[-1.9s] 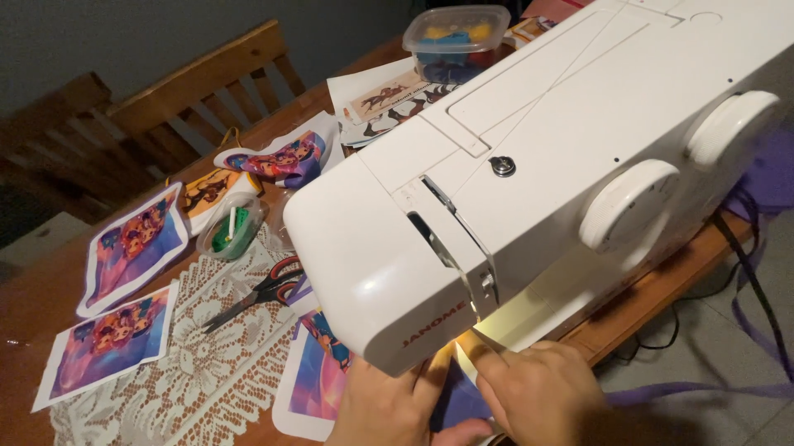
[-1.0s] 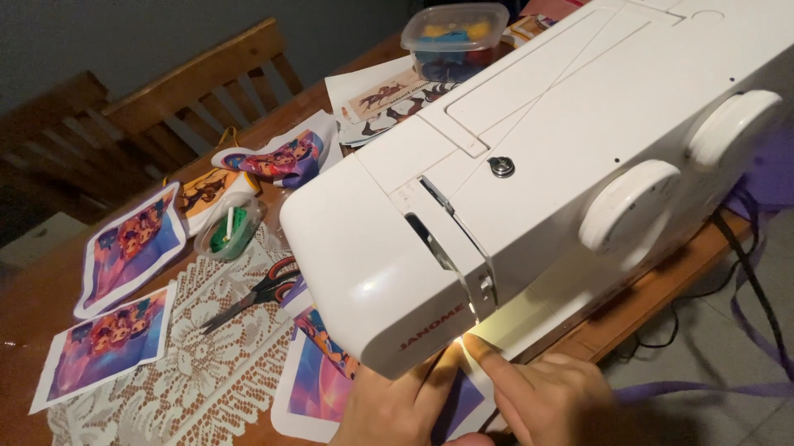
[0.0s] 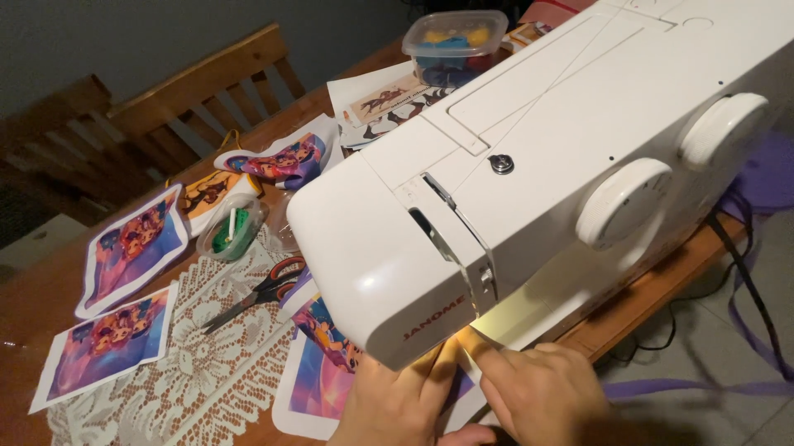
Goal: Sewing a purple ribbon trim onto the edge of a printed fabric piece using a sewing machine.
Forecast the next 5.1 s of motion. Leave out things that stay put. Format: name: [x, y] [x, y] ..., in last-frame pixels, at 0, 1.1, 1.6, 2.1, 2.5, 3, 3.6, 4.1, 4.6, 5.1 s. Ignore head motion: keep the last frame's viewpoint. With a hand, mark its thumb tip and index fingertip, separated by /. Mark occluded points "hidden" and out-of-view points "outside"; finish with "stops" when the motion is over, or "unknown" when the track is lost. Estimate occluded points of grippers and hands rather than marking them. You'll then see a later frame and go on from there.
left hand: [487, 436]/[459, 331] [455, 376]/[461, 344] [451, 370]/[460, 342] [482, 428]/[458, 338] [471, 417]/[439, 372] [472, 411]/[443, 372] [467, 407]/[447, 366] [460, 426]/[454, 344] [467, 404]/[441, 375] [476, 422]/[445, 334]
right hand: [490, 368]/[475, 344] [503, 379]/[473, 337] [500, 375]/[474, 340] [484, 376]/[465, 334] [483, 367]/[490, 362] [489, 367]/[474, 336] [487, 373]/[466, 339] [485, 384]/[466, 335] [481, 373]/[467, 339] [491, 375]/[501, 376]

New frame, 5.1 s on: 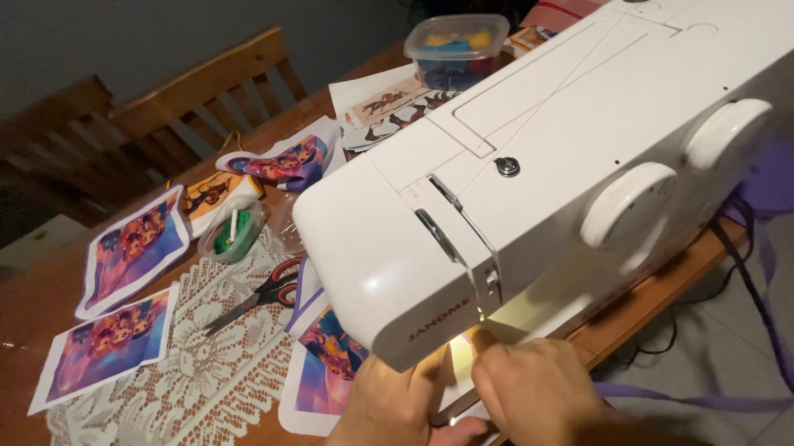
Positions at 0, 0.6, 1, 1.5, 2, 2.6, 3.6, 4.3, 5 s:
cartoon-printed fabric panel: [335, 362] [333, 358] [334, 356] [339, 367] [341, 375] [380, 393] [362, 395] [358, 402] [415, 444]
purple ribbon trim: [658, 396] [653, 421] [653, 414] [653, 411] [650, 408] [477, 353] [531, 352] [480, 316] [511, 325]
left hand: [479, 425]/[448, 337] [439, 391]/[444, 339] [457, 440]/[440, 345] [477, 444]/[444, 341] [491, 439]/[448, 333] [360, 326]/[358, 298] [347, 307]/[355, 300] [283, 314]/[289, 317] [424, 384]/[401, 356]
right hand: [492, 378]/[502, 378] [468, 381]/[467, 351] [465, 382]/[463, 344] [475, 373]/[487, 386] [478, 373]/[491, 385] [488, 346]/[500, 351] [564, 274]/[595, 291] [468, 385]/[468, 390] [522, 422]/[505, 422]

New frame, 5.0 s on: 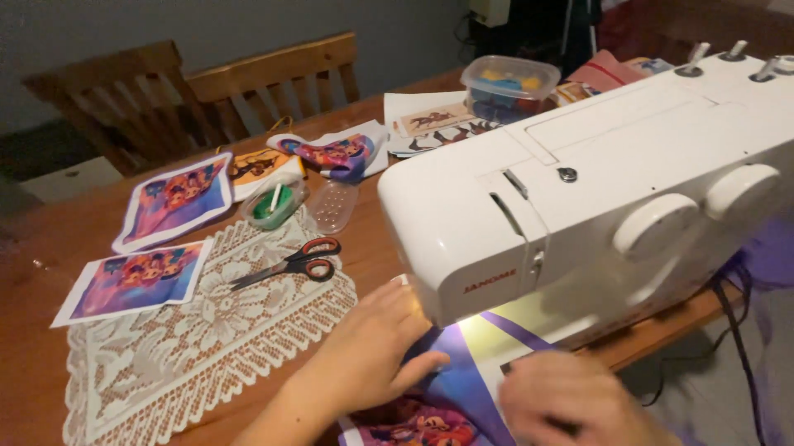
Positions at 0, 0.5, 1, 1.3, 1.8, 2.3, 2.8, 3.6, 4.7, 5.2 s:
cartoon-printed fabric panel: [428, 406] [471, 396] [470, 392] [465, 392] [463, 391] [430, 389] [425, 375] [450, 381] [409, 371] [403, 377]
purple ribbon trim: [521, 333] [656, 427] [653, 443] outside outside [649, 444] [607, 414] [609, 419] [514, 359] [740, 372]
left hand: [446, 356]/[427, 331] [472, 381]/[476, 323] [469, 390]/[477, 322] [469, 389]/[477, 325] [473, 404]/[485, 332] [398, 297]/[396, 307] [374, 231]/[394, 219] [453, 343]/[452, 320] [476, 402]/[465, 341] [477, 412]/[475, 339]
right hand: [525, 407]/[508, 409] [512, 343]/[509, 330] [518, 352]/[510, 336] [505, 370]/[494, 332] [496, 371]/[487, 327] [492, 376]/[482, 330] [497, 366]/[483, 325] [494, 374]/[481, 327] [516, 368]/[506, 332] [507, 378]/[500, 343]

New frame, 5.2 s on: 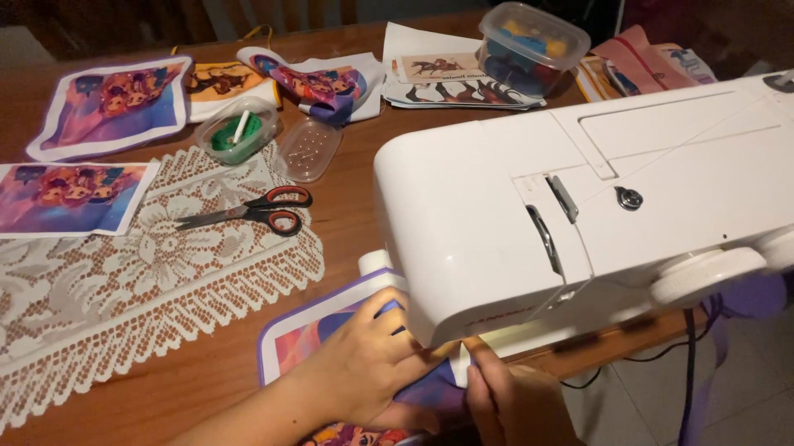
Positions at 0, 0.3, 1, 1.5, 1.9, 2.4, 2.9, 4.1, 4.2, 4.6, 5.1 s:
cartoon-printed fabric panel: [366, 365] [366, 365] [365, 362] [361, 354] [358, 348] [354, 339] [345, 332] [343, 327] [343, 327] [338, 323] [338, 320]
purple ribbon trim: [698, 403] [698, 406] [723, 407] [719, 404] [713, 403] [710, 402] [708, 410] [705, 422] [704, 421] [693, 419] [680, 420]
left hand: [444, 426]/[454, 344] [431, 445]/[454, 348] [443, 442]/[447, 346] [448, 436]/[443, 339] [446, 415]/[427, 337] [446, 421]/[435, 347] [451, 428]/[455, 345] [445, 416]/[449, 339] [446, 413]/[448, 340] [447, 416]/[443, 344] [445, 409]/[449, 343]
right hand: [474, 375]/[472, 338] [476, 383]/[470, 336] [482, 372]/[467, 335] [464, 370]/[461, 331] [464, 363]/[476, 370] [491, 359]/[496, 348] [477, 371]/[474, 338] [478, 375]/[468, 333] [476, 372]/[467, 333] [469, 370]/[475, 377] [476, 357]/[486, 369]

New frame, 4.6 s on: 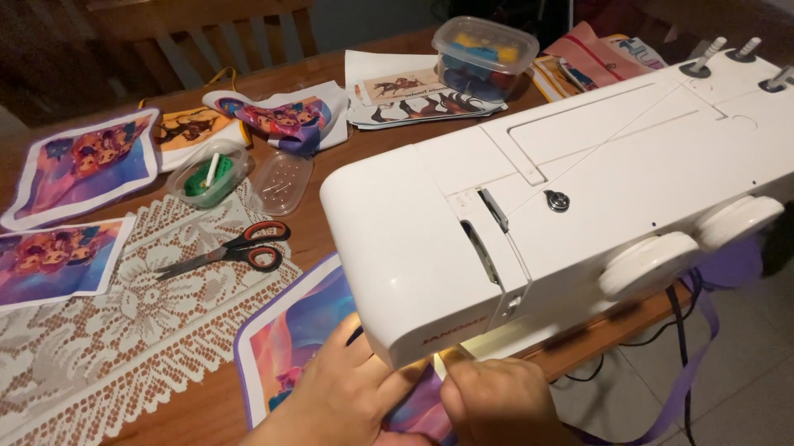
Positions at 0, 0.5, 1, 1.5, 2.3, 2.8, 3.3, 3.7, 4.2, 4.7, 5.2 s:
cartoon-printed fabric panel: [320, 353] [320, 350] [320, 350] [319, 351] [317, 347] [317, 345] [317, 341] [317, 343] [317, 344] [306, 347] [303, 344]
purple ribbon trim: [676, 399] [668, 401] [663, 397] [663, 397] [657, 394] [648, 392] [641, 391] [632, 388] [633, 394] [632, 407] [612, 394]
left hand: [431, 433]/[424, 359] [429, 426]/[428, 357] [431, 430]/[432, 357] [433, 428]/[435, 355] [424, 394]/[432, 353] [407, 377]/[427, 354] [426, 426]/[417, 355] [431, 430]/[429, 357] [423, 395]/[430, 362] [434, 421]/[436, 346] [430, 416]/[432, 346]
right hand: [459, 380]/[465, 386] [466, 366]/[477, 376] [466, 377]/[463, 343] [472, 392]/[454, 344] [472, 380]/[451, 344] [462, 377]/[454, 363] [451, 371]/[464, 375] [470, 376]/[458, 347] [478, 385]/[451, 344] [463, 381]/[447, 342] [445, 388]/[446, 358]

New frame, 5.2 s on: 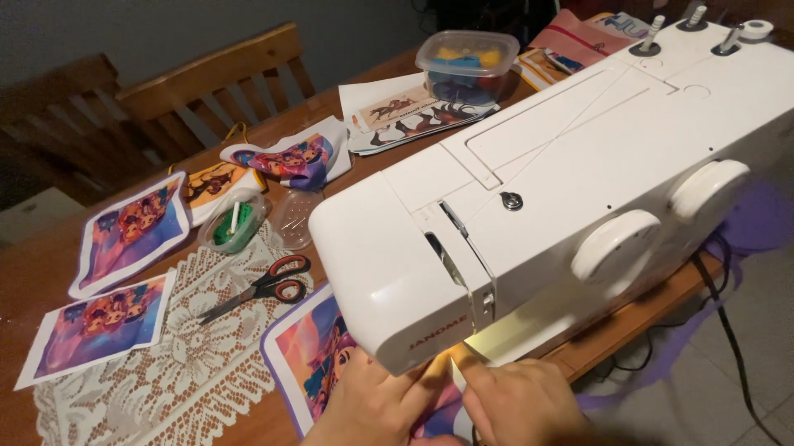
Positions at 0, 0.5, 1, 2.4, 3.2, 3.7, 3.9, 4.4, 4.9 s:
cartoon-printed fabric panel: [329, 368] [327, 363] [335, 361] [335, 355] stops
purple ribbon trim: [645, 382] [642, 370] [641, 353] [642, 350] [637, 332] [638, 328] [639, 327] [642, 335] [635, 329]
left hand: [449, 423]/[446, 354] [442, 436]/[435, 362] [450, 442]/[447, 358] [424, 364]/[442, 355] [417, 368]/[430, 363] [428, 381]/[451, 360] [431, 381]/[451, 361] [443, 373]/[451, 360] [429, 385]/[443, 360]
right hand: [474, 395]/[471, 365] [466, 384]/[484, 391] [490, 374]/[480, 346] [496, 384]/[465, 347] [483, 363]/[497, 371] [495, 374]/[479, 347] [492, 372]/[469, 350] [508, 397]/[473, 350] [495, 386]/[468, 351]

